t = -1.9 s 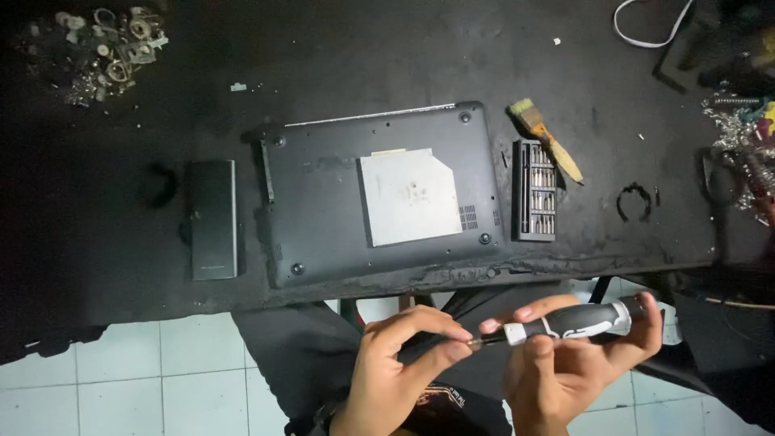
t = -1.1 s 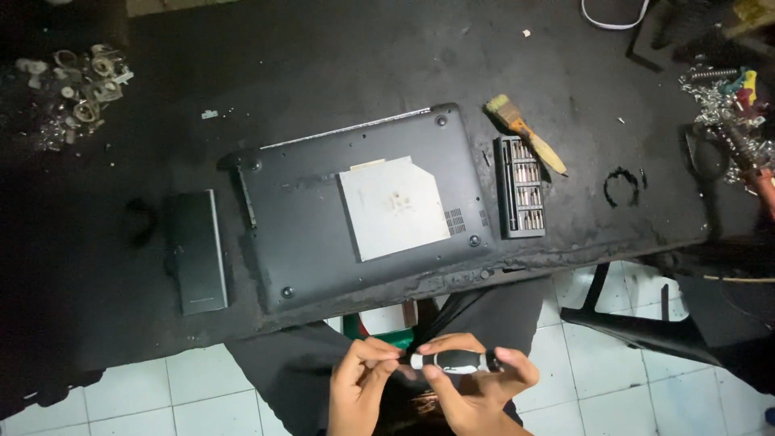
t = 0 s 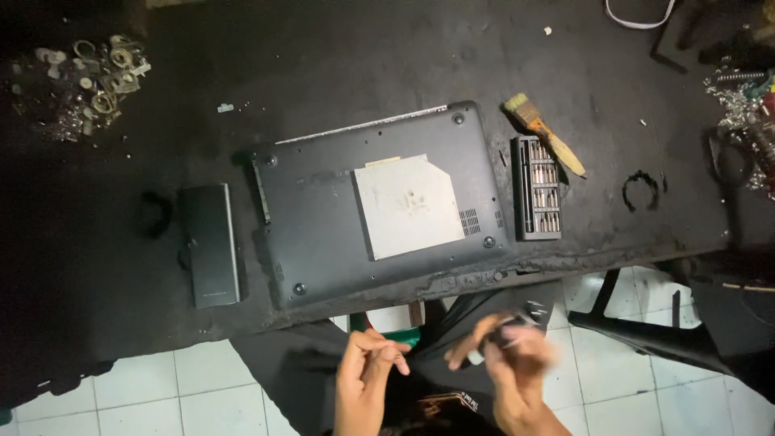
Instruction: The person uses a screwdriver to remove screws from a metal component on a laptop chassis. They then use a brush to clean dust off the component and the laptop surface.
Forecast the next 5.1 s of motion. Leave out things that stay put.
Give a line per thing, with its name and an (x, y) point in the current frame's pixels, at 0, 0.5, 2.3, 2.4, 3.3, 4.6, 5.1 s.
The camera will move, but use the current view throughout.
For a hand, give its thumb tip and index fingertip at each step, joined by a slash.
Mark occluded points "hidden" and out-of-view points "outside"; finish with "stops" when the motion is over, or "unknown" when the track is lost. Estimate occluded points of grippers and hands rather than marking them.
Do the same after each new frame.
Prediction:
black and white screwdriver: (506, 333) (505, 328) (463, 207) (463, 208) (418, 233) (548, 129) (515, 264)
silver optical drive: (408, 206) (408, 206) (412, 189) (411, 194) (412, 207) (415, 215) (415, 215)
left hand: (387, 345)/(389, 355) (420, 346)/(420, 351) unknown
right hand: (489, 348)/(506, 338) (479, 342)/(478, 340) (426, 225)/(433, 187) (428, 231)/(434, 188) (395, 264)/(431, 241) (508, 166)/(526, 154) (498, 284)/(516, 275)

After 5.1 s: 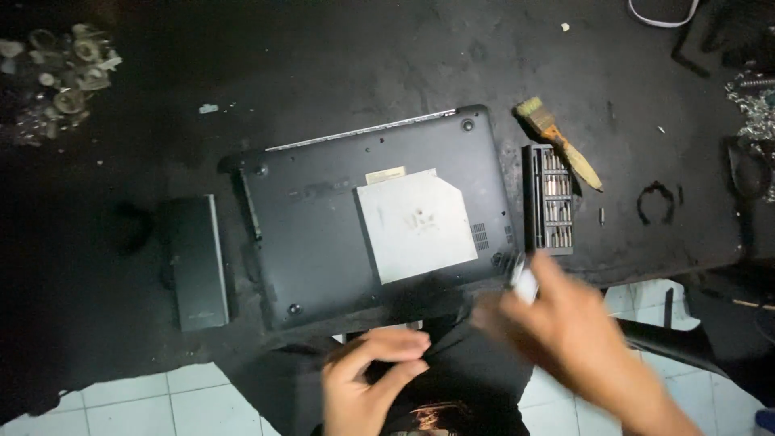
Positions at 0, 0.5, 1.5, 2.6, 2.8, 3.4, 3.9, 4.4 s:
black and white screwdriver: (522, 279) (491, 383) (507, 435) (592, 403) (582, 398) outside outside (488, 435)
thin dark screwdriver bit: hidden hidden (423, 360) (483, 375) (468, 378) (441, 409) (428, 423) (402, 405)
left hand: (429, 358)/(421, 351) (441, 379)/(442, 380) (400, 370)/(400, 369) (407, 387)/(408, 386) (425, 390)/(421, 390) (417, 404)/(397, 378) (412, 416)/(378, 381) (390, 400)/(352, 375)
right hand: (504, 300)/(523, 289) (463, 395)/(452, 370) (471, 406)/(566, 400) (720, 425)/(549, 396) (628, 419)/(687, 401) outside/(500, 415) outside/(495, 424) outside/(559, 421)

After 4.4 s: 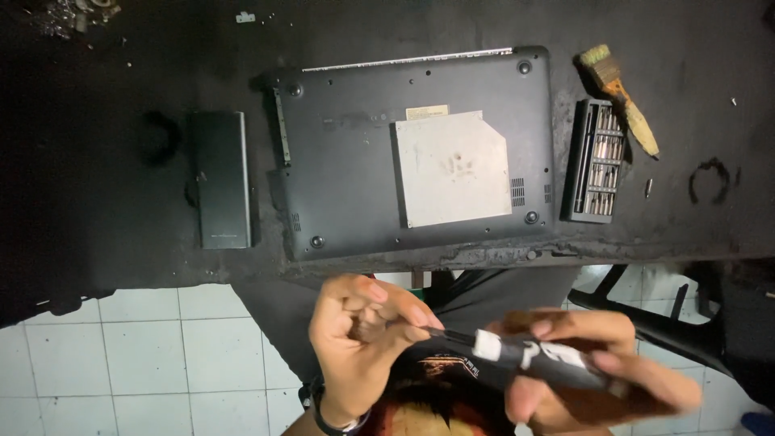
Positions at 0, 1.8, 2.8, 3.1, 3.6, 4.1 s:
black and white screwdriver: (539, 358) (473, 15) stops
silver optical drive: (453, 168) (453, 168) (442, 226) (444, 266) (445, 309) (449, 326)
thin dark screwdriver bit: (434, 331) (414, 18) stops
left hand: (418, 326)/(382, 297) (452, 371)/(463, 374) (402, 239)/(385, 203) (398, 275)/(385, 237) (420, 317)/(420, 295) (435, 335)/(435, 314)
right hand: (578, 418)/(602, 363) (466, 21)/outside (513, 228)/(515, 200) (523, 273)/(498, 263) (506, 323)/(493, 296) (521, 329)/(497, 305)

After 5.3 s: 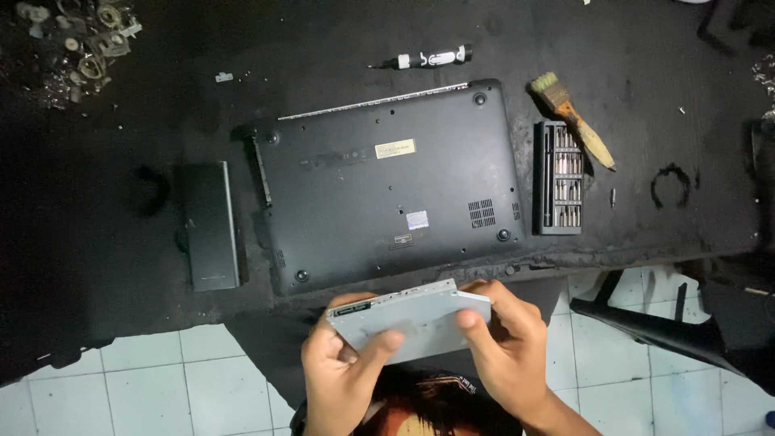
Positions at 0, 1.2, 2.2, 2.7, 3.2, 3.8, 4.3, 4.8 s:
silver optical drive: (409, 322) (416, 318) (445, 358) (428, 303) (453, 317) (471, 332) (464, 355) (449, 332)
left hand: (387, 328)/(379, 308) (400, 328)/(398, 307) (438, 363)/(435, 341) (391, 321)/(378, 319) (407, 348)/(406, 313) (406, 358)/(429, 319) (391, 361)/(415, 346) (418, 344)/(404, 311)
right hand: (465, 311)/(461, 318) (476, 323)/(464, 283) (477, 347)/(466, 338) (507, 300)/(481, 297) (507, 306)/(490, 306) (508, 328)/(512, 323) (500, 353)/(490, 339) (493, 335)/(493, 326)

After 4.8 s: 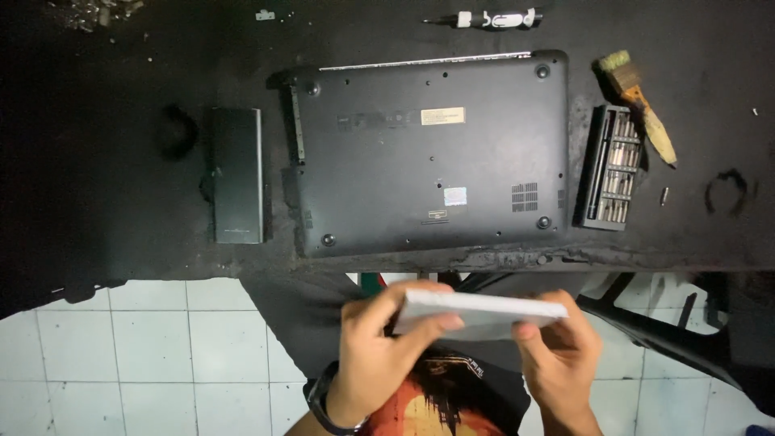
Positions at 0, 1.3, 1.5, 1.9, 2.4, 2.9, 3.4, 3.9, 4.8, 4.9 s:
black and white screwdriver: (493, 19) (493, 19) (493, 19) (493, 19) (493, 19) (499, 17) (569, 56) (566, 89) (524, 100) (521, 105)
silver optical drive: (481, 316) (420, 303) (419, 303) (443, 327) (408, 260) (419, 176) stops
thin dark screwdriver bit: (430, 22) (430, 22) (430, 22) (430, 22) (430, 22) (430, 27) (506, 8) (500, 117) (457, 113) (456, 116)
left hand: (458, 325)/(446, 289) (381, 306)/(356, 269) (382, 308)/(354, 270) (389, 319)/(372, 309) (395, 252)/(390, 228) (404, 175)/(380, 133) (398, 171)/(369, 112) (448, 180)/(450, 122) (447, 177)/(447, 122) (447, 177)/(446, 126)
right hand: (527, 325)/(523, 315) (554, 311)/(498, 310) (554, 313)/(487, 290) (514, 305)/(483, 307) (559, 147)/(538, 134) (503, 30)/outside (575, 79)/(580, 47) (600, 80)/(593, 63) (507, 111)/(578, 70) (502, 115)/(573, 76)

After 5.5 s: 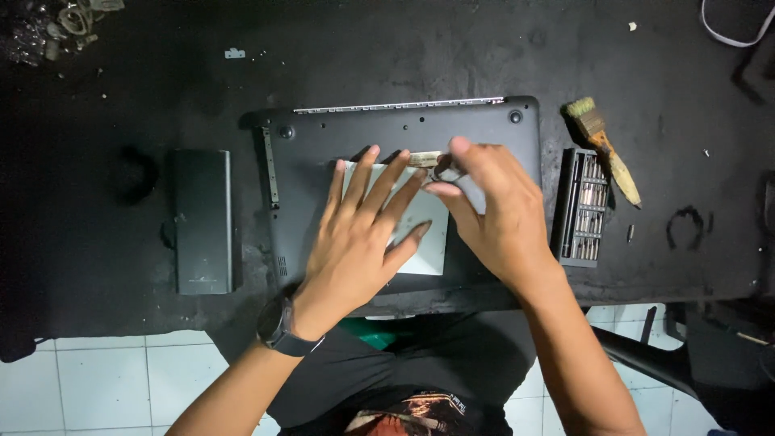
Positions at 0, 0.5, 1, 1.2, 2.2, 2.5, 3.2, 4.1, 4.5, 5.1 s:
black and white screwdriver: (448, 167) (451, 170) (462, 165) (456, 168) (463, 164) (467, 162) (464, 163) (452, 171) (462, 165) (459, 161)
right hand: (438, 180)/(459, 141) (439, 181)/(465, 142) (443, 178)/(476, 141) (439, 181)/(471, 141) (443, 184)/(482, 132) (447, 180)/(485, 130) (442, 179)/(488, 140) (441, 181)/(466, 143) (447, 181)/(478, 137) (446, 176)/(476, 133)

